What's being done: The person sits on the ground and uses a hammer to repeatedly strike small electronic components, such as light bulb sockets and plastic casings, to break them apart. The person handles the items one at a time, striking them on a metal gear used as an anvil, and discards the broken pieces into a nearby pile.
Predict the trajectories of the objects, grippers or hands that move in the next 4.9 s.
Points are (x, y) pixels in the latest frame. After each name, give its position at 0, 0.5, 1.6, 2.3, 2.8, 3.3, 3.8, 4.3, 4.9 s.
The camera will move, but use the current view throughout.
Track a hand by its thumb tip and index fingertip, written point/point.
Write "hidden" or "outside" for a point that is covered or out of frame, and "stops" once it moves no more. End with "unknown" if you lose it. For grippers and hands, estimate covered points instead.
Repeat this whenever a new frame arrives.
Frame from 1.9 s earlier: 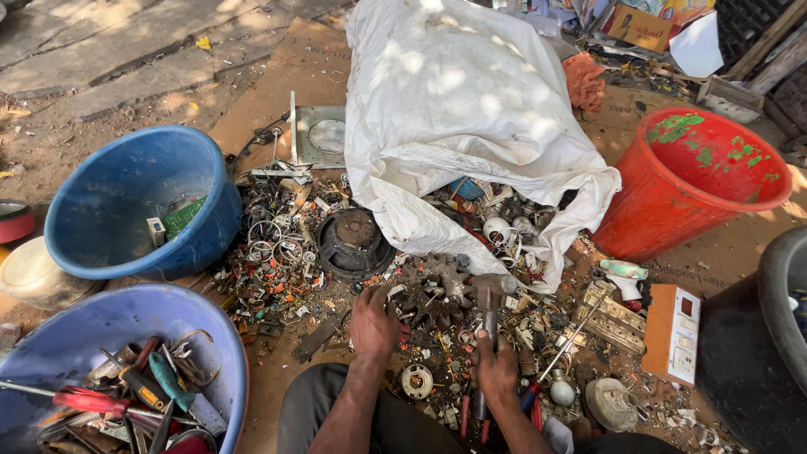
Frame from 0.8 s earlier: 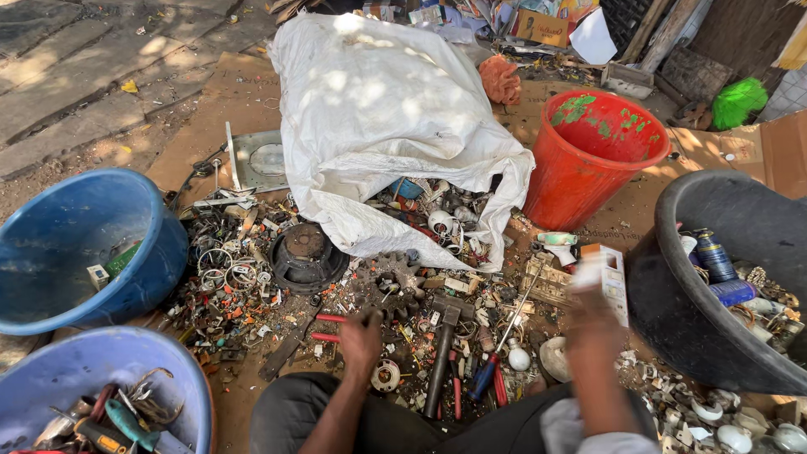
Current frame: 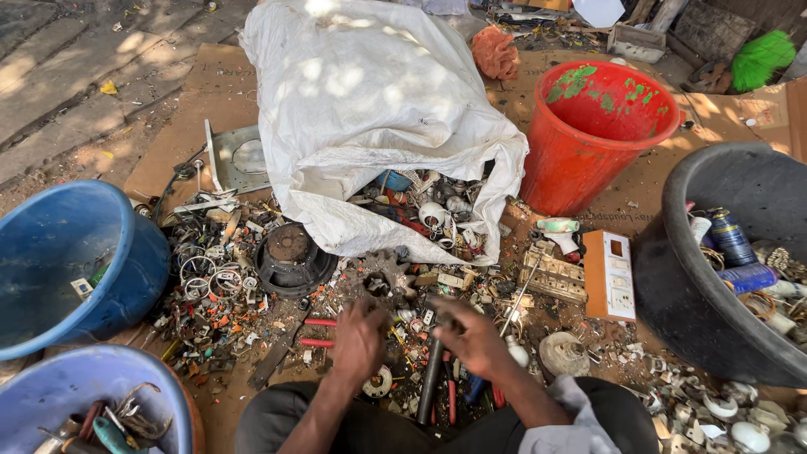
pliers with red and black handles: (451, 391) (451, 391) (451, 391) (451, 391) (451, 391) (451, 391) (451, 391) (451, 391) (456, 375)
small white socket fragment: hidden (405, 359) (405, 347) (407, 353) (400, 343) (401, 344) (406, 340) (389, 331) (366, 324)
left hand: (384, 319)/(386, 317) (391, 371)/(396, 360) (404, 348)/(410, 352) (400, 358)/(406, 359) (393, 359)/(395, 352) (388, 360)/(395, 353) (392, 352)/(395, 332) (389, 338)/(388, 321) (362, 324)/(369, 316)
right hand: (437, 330)/(433, 304) (415, 372)/(418, 356) (401, 362)/(407, 345) (401, 367)/(403, 343) (401, 374)/(402, 349) (401, 372)/(403, 349) (411, 345)/(409, 341) (432, 335)/(429, 341) (461, 372)/(462, 382)

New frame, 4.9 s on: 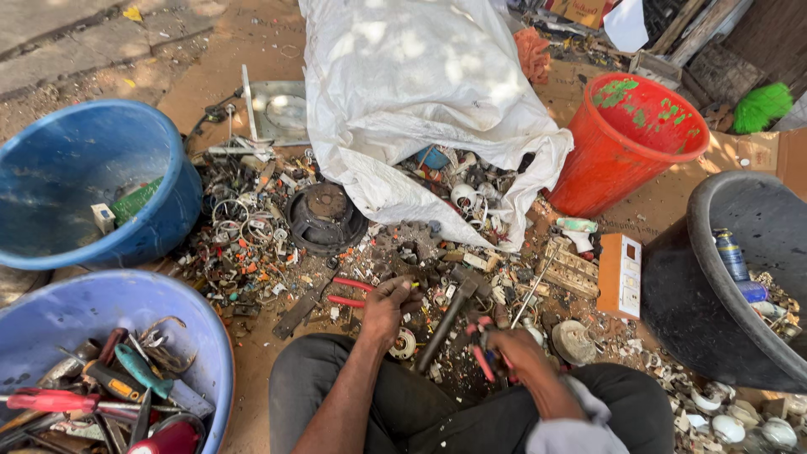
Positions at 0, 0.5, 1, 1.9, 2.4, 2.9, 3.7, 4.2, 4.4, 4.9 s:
pliers with red and black handles: (485, 344) (446, 329) (441, 328) (425, 335) (427, 324) (417, 331) (425, 360) stops
small white socket fragment: (409, 285) (410, 282) (420, 283) (412, 287) (411, 277) (431, 300) (465, 340) (605, 312) outside hidden
left hand: (408, 284)/(411, 278) (407, 284)/(407, 275) (414, 285)/(414, 281) (387, 292)/(401, 294) (396, 279)/(402, 280) (347, 273)/(357, 274) (347, 279)/(388, 274) (350, 274)/(369, 275) (373, 277)/(379, 278) (373, 258)/(381, 257)
right hand: (491, 342)/(489, 352) (454, 370)/(436, 342) (442, 367)/(442, 354) (429, 370)/(424, 335) (427, 369)/(418, 350) (424, 373)/(415, 339) (486, 312)/(452, 321) (677, 309)/(624, 299) (700, 303)/(672, 293) (463, 279)/(454, 277)

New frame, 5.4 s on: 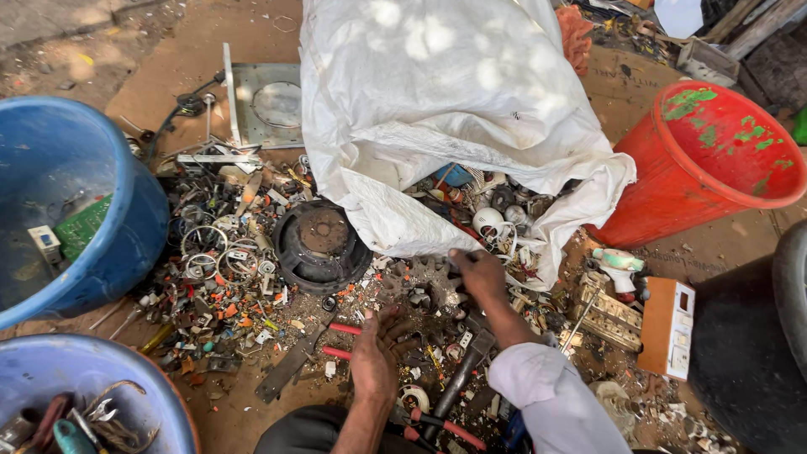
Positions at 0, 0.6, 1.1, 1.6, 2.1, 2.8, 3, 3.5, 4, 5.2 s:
steel hammer with dark handle: (464, 368) (464, 368) (464, 368) (464, 368) (464, 368) (470, 392) (480, 398) (480, 398) (480, 398) (482, 383)
white woven sack: (444, 101) (444, 101) (444, 101) (444, 101) (444, 101) (444, 101) (444, 101) (496, 99) (461, 95) (452, 101)
left hand: (366, 313)/(394, 308) (405, 322)/(408, 322) (466, 398)/(461, 383) (418, 387)/(417, 370) (383, 428)/(386, 404) (400, 340)/(434, 349) (392, 344)/(445, 353) (410, 271)/(401, 284) (387, 233)/(383, 232) (426, 351)/(402, 323)
right hand: (457, 254)/(464, 268) (483, 315)/(475, 297) (496, 413)/(501, 375) (513, 408)/(527, 387) (458, 380)/(494, 362) (474, 409)/(481, 410) (540, 352)/(490, 359) (529, 352)/(515, 342) (491, 343)/(493, 335) (468, 389)/(484, 356)

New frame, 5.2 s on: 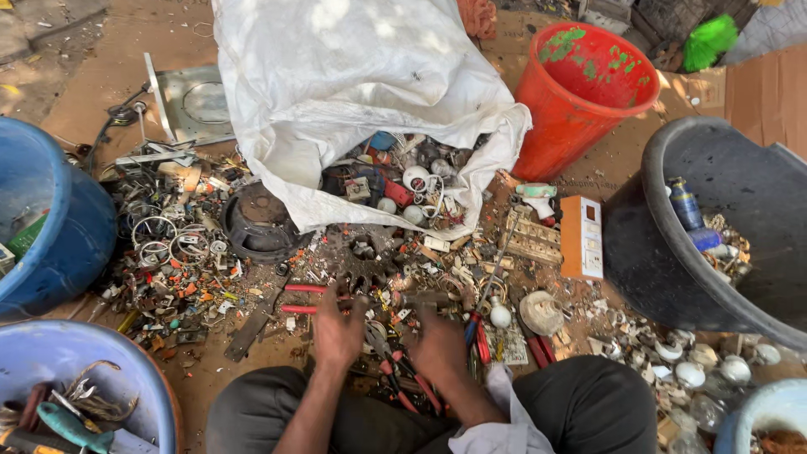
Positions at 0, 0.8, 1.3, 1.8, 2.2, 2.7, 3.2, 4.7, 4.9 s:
steel hammer with dark handle: (427, 325) (431, 337) (432, 342) (433, 323) (403, 291) (468, 301) (478, 306) (419, 269) (420, 280)
round metal-rimmed bulb socket: hidden hidden (357, 291) (354, 284) (359, 281) stops
left hand: (364, 301)/(341, 282) (377, 304)/(377, 307) (355, 290)/(344, 291) (351, 290)/(342, 295) (354, 290)/(343, 295) (356, 291)/(343, 294) (355, 290)/(347, 288) (363, 289)/(349, 290) (353, 286)/(348, 280)
right hand: (412, 330)/(423, 300) (435, 298)/(436, 288) (424, 357)/(441, 333) (425, 321)/(427, 325) (394, 300)/(404, 297) (448, 299)/(431, 284) (404, 301)/(411, 302) (414, 290)/(416, 307) (414, 296)/(416, 316)

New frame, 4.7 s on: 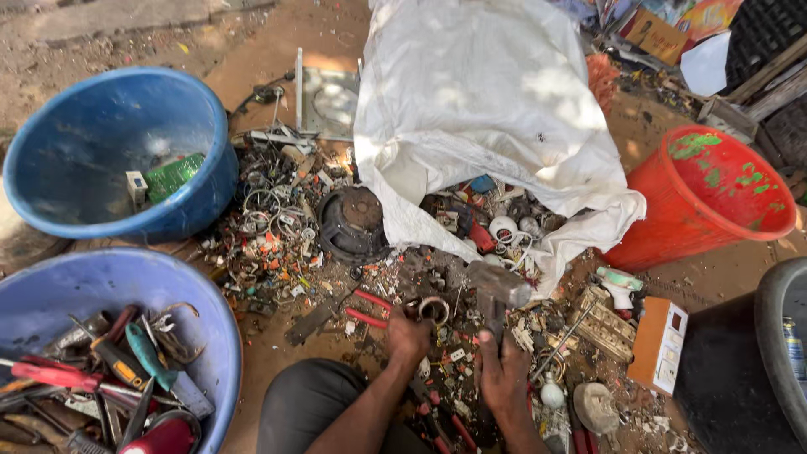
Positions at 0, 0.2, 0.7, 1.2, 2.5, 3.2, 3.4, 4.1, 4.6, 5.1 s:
steel hammer with dark handle: (494, 320) (493, 331) (461, 335) (561, 352) (574, 375) (458, 338) (494, 337) (579, 354) (484, 329) (452, 337)
left hand: (427, 319)/(413, 315) (420, 313)/(415, 305) (424, 316)/(402, 308) (416, 315)/(408, 309) (418, 310)/(410, 299) (415, 316)/(409, 302) (413, 313)/(409, 299) (417, 318)/(414, 300) (416, 312)/(410, 301) (415, 309)/(409, 305)
right hand: (486, 339)/(480, 356) (485, 346)/(478, 365) (455, 352)/(460, 368) (528, 366)/(512, 362) (520, 369)/(507, 358) (466, 352)/(467, 362) (492, 358)/(488, 358) (536, 370)/(520, 361) (480, 355)/(477, 373) (448, 356)/(451, 367)

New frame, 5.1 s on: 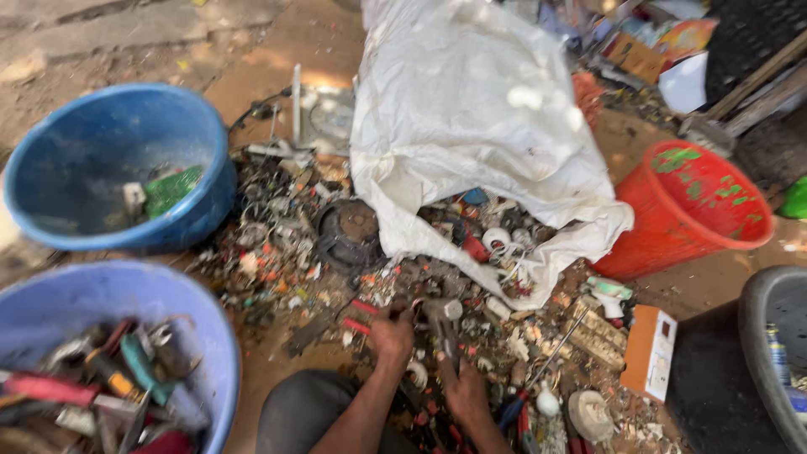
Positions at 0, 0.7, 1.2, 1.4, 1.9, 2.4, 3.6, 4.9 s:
steel hammer with dark handle: (446, 337) (549, 390) (638, 406) (451, 336) (558, 392) (532, 360) (495, 327) (514, 344)
left hand: (410, 310)/(404, 305) (417, 318)/(408, 314) (412, 318)/(405, 314) (412, 317)/(404, 313) (412, 318)/(408, 315) (412, 316)/(404, 313) (415, 312)/(417, 304) (413, 335)/(414, 332)
right hand: (442, 355)/(445, 367) (509, 369)/(499, 368) (550, 390)/(539, 362) (467, 350)/(469, 359) (511, 379)/(497, 361) (494, 364)/(486, 359) (492, 352)/(482, 373) (493, 366)/(484, 366)

